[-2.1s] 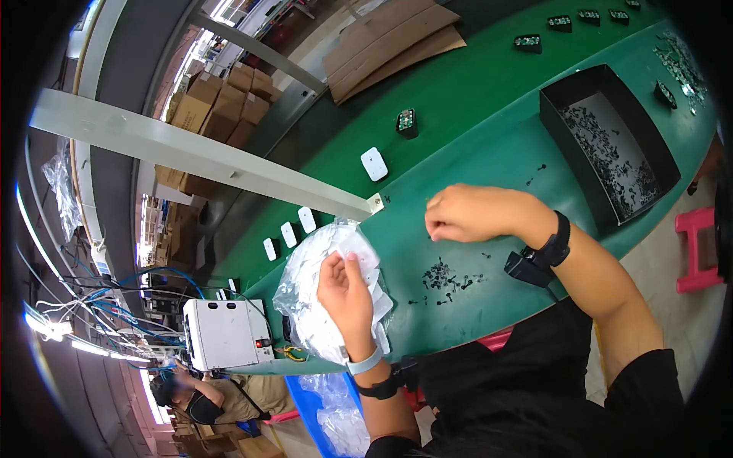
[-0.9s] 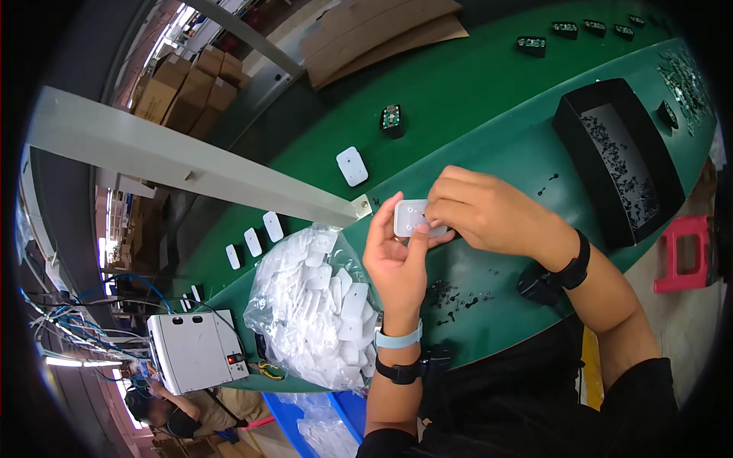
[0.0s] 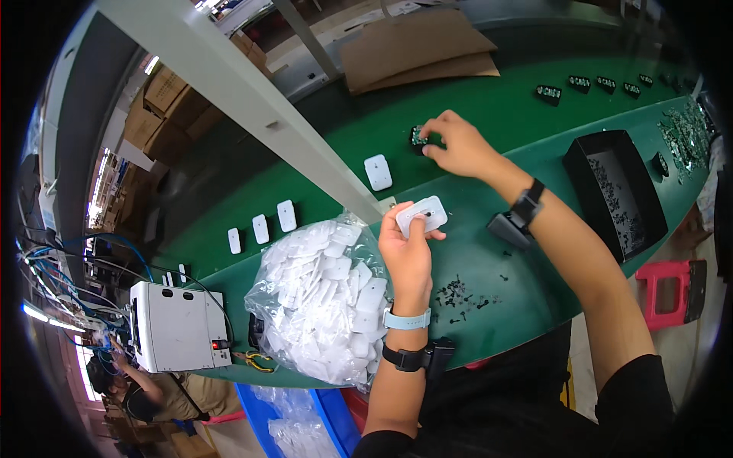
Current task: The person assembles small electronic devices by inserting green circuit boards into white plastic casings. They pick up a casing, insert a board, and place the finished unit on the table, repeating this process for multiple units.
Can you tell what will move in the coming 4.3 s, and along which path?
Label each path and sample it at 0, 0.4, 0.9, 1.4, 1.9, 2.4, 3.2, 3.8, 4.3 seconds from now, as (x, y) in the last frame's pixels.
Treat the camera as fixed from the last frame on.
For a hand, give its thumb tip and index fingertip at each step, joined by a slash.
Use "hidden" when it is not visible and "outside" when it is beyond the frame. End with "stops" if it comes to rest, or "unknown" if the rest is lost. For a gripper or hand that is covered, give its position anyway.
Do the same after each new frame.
white plastic cover: (421, 216) (412, 211) (438, 212) (446, 211) (435, 211) (433, 213) (432, 213) (433, 213) (439, 214)
black casing with green circuit board: (421, 139) (427, 140) (478, 218) (473, 222) (463, 231) (463, 233) (469, 234) (471, 235) (477, 238)
small black button pin: (427, 213) (414, 206) (437, 209) (446, 208) (434, 208) (433, 210) (432, 209) (434, 210) (439, 212)
left hand: (420, 214)/(413, 203) (408, 211)/(403, 210) (415, 211)/(432, 192) (436, 220)/(434, 193) (424, 222)/(423, 196) (418, 221)/(420, 197) (422, 227)/(421, 203) (422, 226)/(423, 204) (427, 228)/(430, 206)
right hand: (429, 154)/(425, 132) (426, 147)/(423, 136) (487, 224)/(484, 201) (484, 230)/(483, 193) (487, 244)/(485, 227) (484, 246)/(484, 236) (483, 244)/(475, 221) (484, 250)/(476, 229) (485, 252)/(487, 233)

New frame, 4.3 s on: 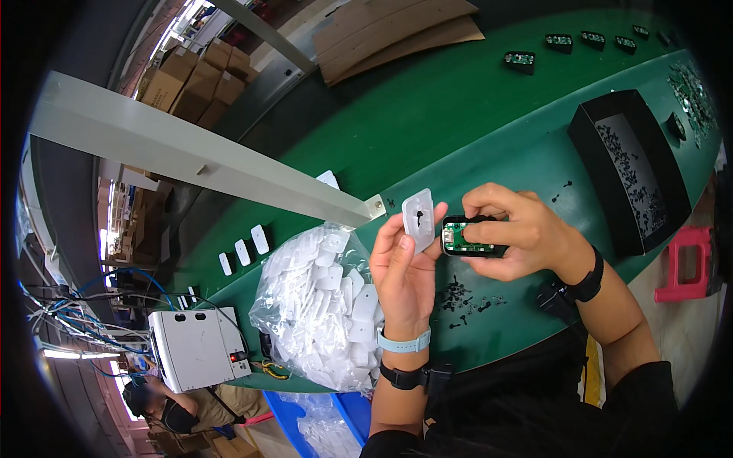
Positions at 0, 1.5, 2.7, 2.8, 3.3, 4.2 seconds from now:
white plastic cover: (418, 220) hidden (430, 220) (438, 220) (452, 215) (452, 220)
black casing with green circuit board: (470, 237) (466, 244) (461, 228) (465, 226) stops
right hand: (478, 255)/(475, 237) (479, 255)/(475, 238) (467, 250)/(460, 195) (466, 243)/(458, 194) (464, 235)/(460, 199) (466, 237)/(462, 204)

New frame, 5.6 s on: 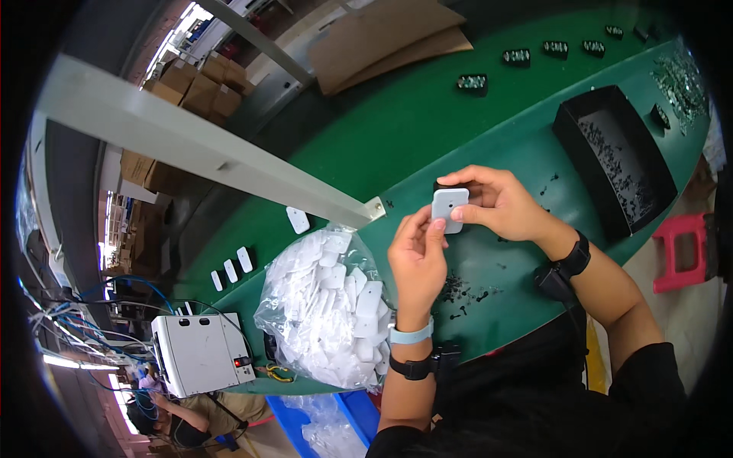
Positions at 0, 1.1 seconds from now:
white plastic cover: (449, 210) (379, 165)
left hand: (441, 221)/(439, 209) (381, 298)/(368, 296)
right hand: (456, 216)/(442, 187) (450, 247)/(448, 247)

